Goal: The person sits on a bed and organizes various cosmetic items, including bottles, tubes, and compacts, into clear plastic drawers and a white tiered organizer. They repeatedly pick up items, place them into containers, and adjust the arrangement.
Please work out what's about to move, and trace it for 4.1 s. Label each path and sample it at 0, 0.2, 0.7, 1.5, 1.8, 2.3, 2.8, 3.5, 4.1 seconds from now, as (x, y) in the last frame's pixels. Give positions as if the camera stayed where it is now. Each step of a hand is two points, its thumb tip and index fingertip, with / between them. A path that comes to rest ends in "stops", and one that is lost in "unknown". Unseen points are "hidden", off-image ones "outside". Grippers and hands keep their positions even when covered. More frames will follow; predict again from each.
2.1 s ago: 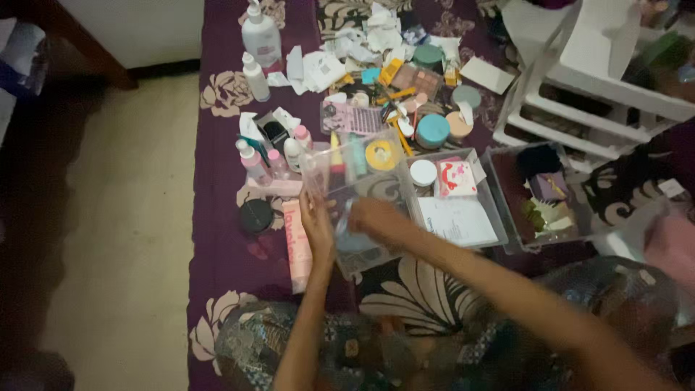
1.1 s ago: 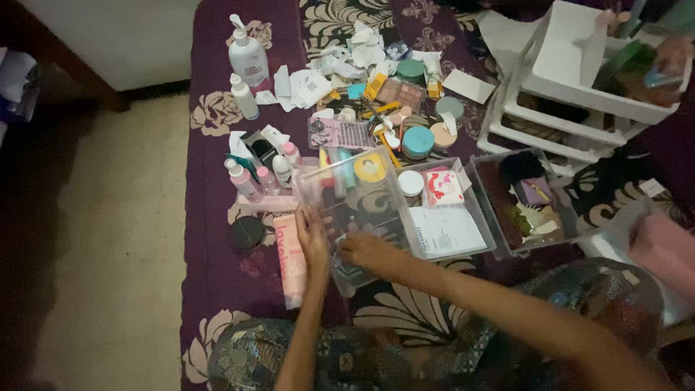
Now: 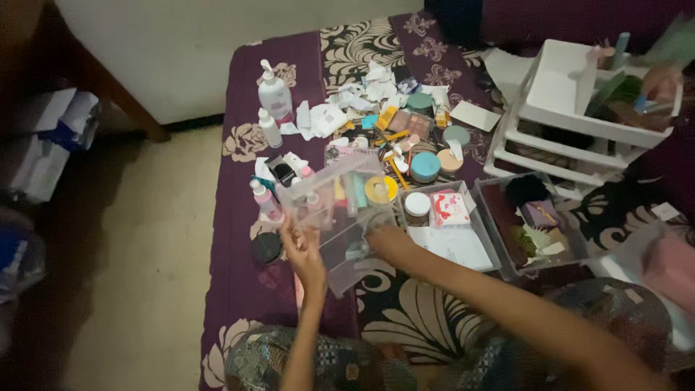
clear plastic drawer: (341, 220) (297, 212) (205, 315) (402, 243) (403, 254) (371, 261) (363, 275) (354, 276) (357, 278)
light blue wiping cloth: (362, 245) (307, 260) (351, 230) (365, 233) (370, 225) (362, 289) (433, 252) (430, 313) (430, 313)
left hand: (308, 228)/(291, 215) (270, 245)/(240, 229) (209, 318)/(189, 301) (363, 213)/(330, 187) (364, 226)/(340, 204) (332, 239)/(330, 231) (324, 251)/(320, 248) (318, 258)/(306, 244) (315, 251)/(303, 237)
right hand: (372, 255)/(374, 244) (320, 265)/(314, 258) (355, 229)/(347, 231) (362, 222)/(360, 205) (374, 216)/(378, 205) (365, 286)/(364, 276) (440, 237)/(436, 229) (451, 276)/(446, 267) (446, 272)/(441, 269)

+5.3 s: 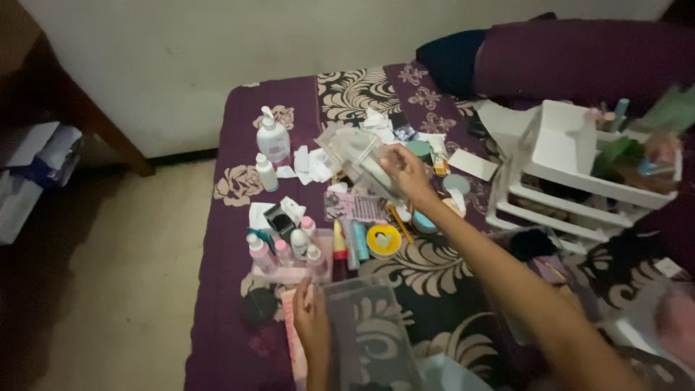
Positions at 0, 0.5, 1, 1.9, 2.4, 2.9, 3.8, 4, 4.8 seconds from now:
clear plastic drawer: (364, 163) (365, 169) (393, 127) (462, 282) (454, 285) (464, 279) (459, 276) stops
light blue wiping cloth: (451, 375) (451, 375) (451, 375) (451, 375) (424, 390) (450, 265) (438, 260) (422, 308) (443, 310)
left hand: (317, 290)/(309, 280) (321, 280)/(311, 267) (319, 281)/(308, 268) (355, 311)/(348, 294) (440, 335)/(432, 307) (445, 323)/(431, 293) (449, 334)/(429, 294) (453, 337)/(424, 295) (448, 343)/(428, 320)
right hand: (379, 163)/(382, 154) (400, 167)/(402, 166) (436, 138)/(432, 130) (466, 343)/(449, 318) outside (464, 264)/(465, 247) (435, 276)/(442, 262) (433, 320)/(429, 312) (459, 294)/(453, 308)

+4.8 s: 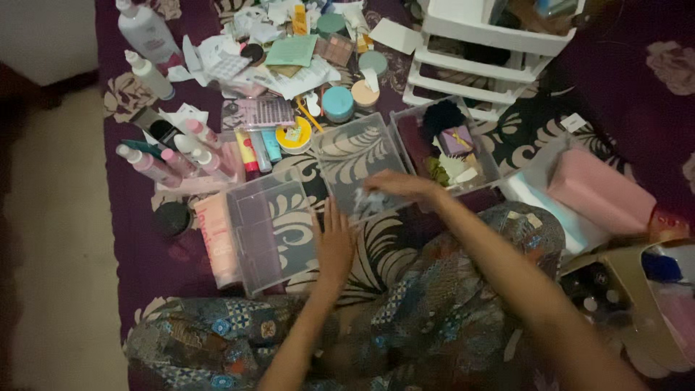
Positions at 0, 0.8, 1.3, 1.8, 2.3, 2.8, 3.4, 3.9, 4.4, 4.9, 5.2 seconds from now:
clear plastic drawer: (363, 168) (373, 205) (365, 216) (364, 220) (367, 218) (365, 222) (357, 216) stops
clear plastic drawer: (446, 147) (446, 147) (447, 152) (447, 153) (441, 138) (297, 65) (195, 81) (264, 71) (317, 19) (425, 145) (429, 159)
light blue wiping cloth: (370, 199) (373, 139) (365, 138) stops
left hand: (357, 226)/(339, 209) (372, 265)/(373, 237) (369, 272)/(377, 258) (370, 280)/(377, 263) (383, 264)/(382, 257) (384, 252)/(384, 245) (381, 248)/(382, 241) unknown
right hand: (365, 181)/(364, 195) (375, 156)/(378, 132) (398, 141)/(396, 120) (414, 178)/(422, 162) (407, 182)/(412, 171) (303, 114)/(314, 101) (222, 70)/(233, 81) (308, 48)/(303, 58) outside/(372, 11) (435, 146)/(431, 158) (406, 206)/(399, 191)

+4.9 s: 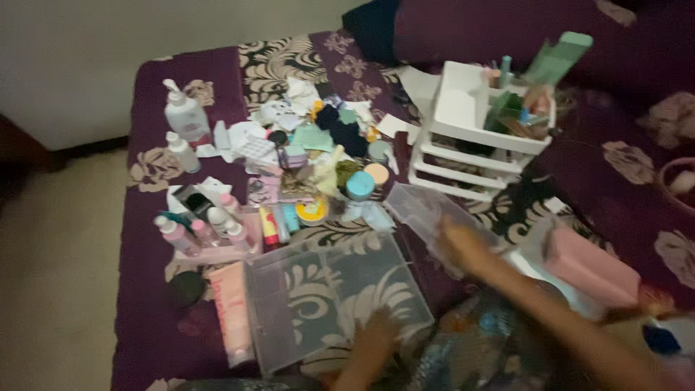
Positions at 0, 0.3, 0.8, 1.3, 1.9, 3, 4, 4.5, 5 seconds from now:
clear plastic drawer: (440, 223) (444, 234) (450, 243) (450, 243) (450, 249) (447, 253) (455, 255) (450, 248) (449, 253)
light blue wiping cloth: (367, 214) (367, 214) (347, 212) (415, 185) (410, 238) (405, 264) (396, 245) (420, 224) (414, 272)
left hand: (393, 340)/(394, 323) (387, 343)/(389, 324) (404, 341)/(396, 310) (431, 307)/(422, 287) (454, 320)/(447, 304) (445, 312)/(437, 298) (396, 230)/(391, 217) (394, 227)/(389, 221) (392, 227)/(389, 223)
right hand: (444, 223)/(439, 233) (416, 278)/(409, 264) (366, 210)/(367, 204) (436, 206)/(435, 196) (404, 238)/(403, 235) (406, 263)/(404, 261) (405, 254)/(405, 250) (428, 232)/(430, 229) (406, 267)/(404, 263)

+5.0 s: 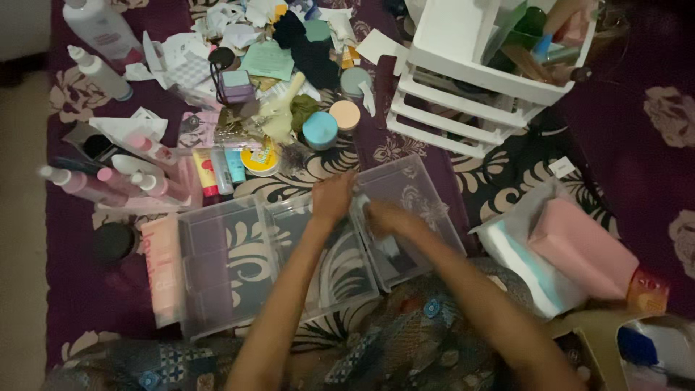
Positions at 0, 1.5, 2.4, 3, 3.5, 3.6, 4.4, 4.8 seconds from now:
clear plastic drawer: (226, 267) (226, 267) (229, 258) (235, 255) (232, 258) (234, 252) stops
clear plastic drawer: (321, 251) (321, 251) (323, 242) (322, 222) (322, 233) (322, 228) stops
clear plastic drawer: (407, 220) (400, 229) (407, 206) (405, 198) (408, 210) (409, 202) stops
light blue wiping cloth: (378, 230) (197, 255) (130, 270) stops
left hand: (353, 179)/(351, 174) (177, 262)/(174, 250) (280, 249)/(261, 219) (296, 246)/(272, 219) (287, 223)/(273, 203) (283, 212)/(277, 202) (283, 210)/(269, 204) (280, 213)/(268, 203)
right hand: (368, 224)/(368, 219) (273, 245)/(265, 229) (353, 207)/(363, 179) (354, 191)/(361, 175) (352, 189)/(360, 163) (354, 191)/(360, 163) (358, 197)/(362, 179) (356, 195)/(362, 179)

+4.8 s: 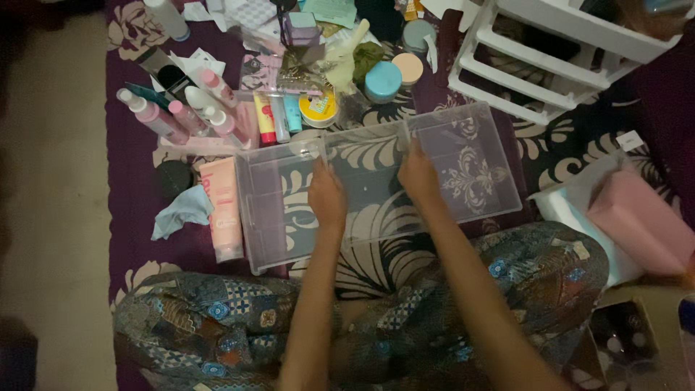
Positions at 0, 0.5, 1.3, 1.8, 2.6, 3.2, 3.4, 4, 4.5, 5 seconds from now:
left hand: (331, 167)/(319, 157) (333, 174)/(310, 158) (339, 178)/(310, 156) (337, 178)/(316, 168) (339, 178)/(315, 167) (338, 179)/(315, 163) (338, 181)/(316, 168) (337, 180)/(317, 164) (342, 178)/(308, 152) (343, 173)/(328, 150)
right hand: (406, 158)/(413, 142) (404, 161)/(418, 143) (401, 165)/(431, 135) (402, 162)/(420, 137) (401, 163)/(419, 139) (403, 162)/(421, 140) (402, 163)/(418, 141) (402, 164)/(417, 146) (404, 166)/(419, 148) (378, 158)/(398, 118)

